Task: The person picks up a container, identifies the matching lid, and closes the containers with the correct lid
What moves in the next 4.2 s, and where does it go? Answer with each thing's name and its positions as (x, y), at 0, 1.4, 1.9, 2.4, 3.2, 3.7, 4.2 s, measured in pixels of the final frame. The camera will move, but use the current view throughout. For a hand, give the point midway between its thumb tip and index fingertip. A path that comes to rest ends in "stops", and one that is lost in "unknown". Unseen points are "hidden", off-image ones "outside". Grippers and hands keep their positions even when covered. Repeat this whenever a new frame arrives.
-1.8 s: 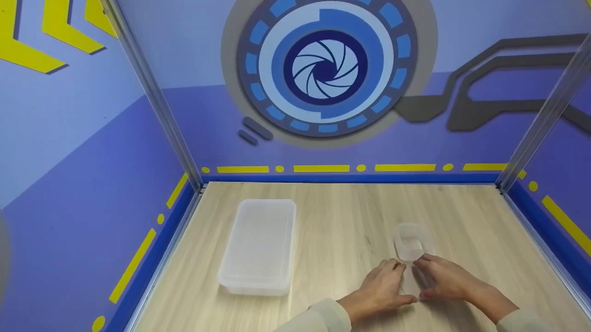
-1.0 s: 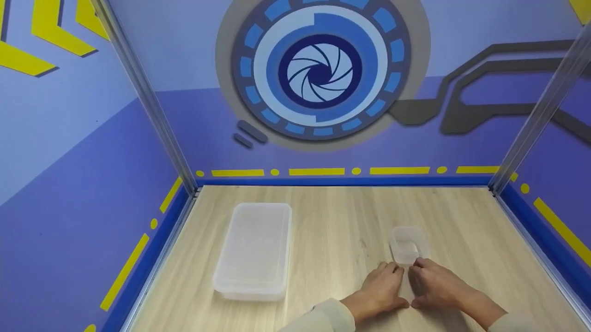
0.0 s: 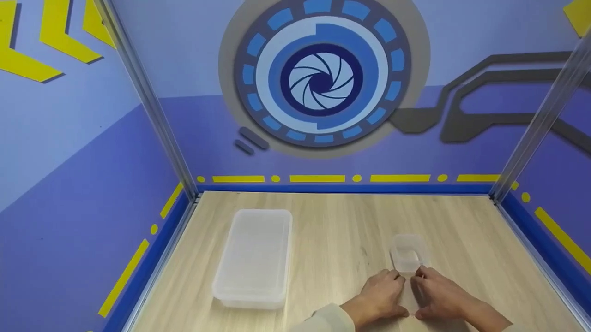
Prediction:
small translucent plastic lid: (407, 294) (403, 297) (399, 291) (393, 282) (389, 267) (391, 262) (393, 252)
left hand: (408, 300) (402, 299) (395, 291) (385, 283) (376, 268) (377, 263) (380, 254)
right hand: (415, 302) (414, 301) (408, 293) (406, 283) (403, 270) (408, 262) (412, 251)

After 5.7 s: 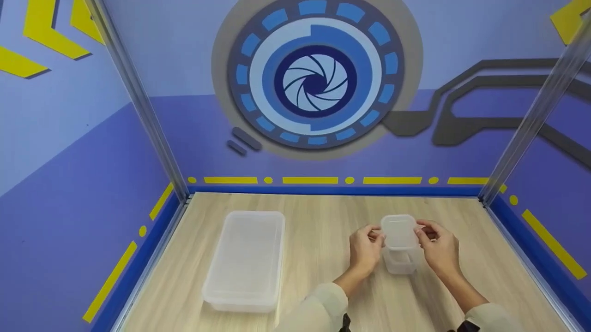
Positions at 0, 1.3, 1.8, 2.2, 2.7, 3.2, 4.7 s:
small translucent plastic lid: (399, 231) (402, 240) (402, 246) (403, 248) stops
left hand: (386, 235) (390, 242) (391, 246) (392, 249) (391, 251) (391, 247) (388, 251)
right hand: (418, 229) (422, 239) (422, 246) (422, 249) stops

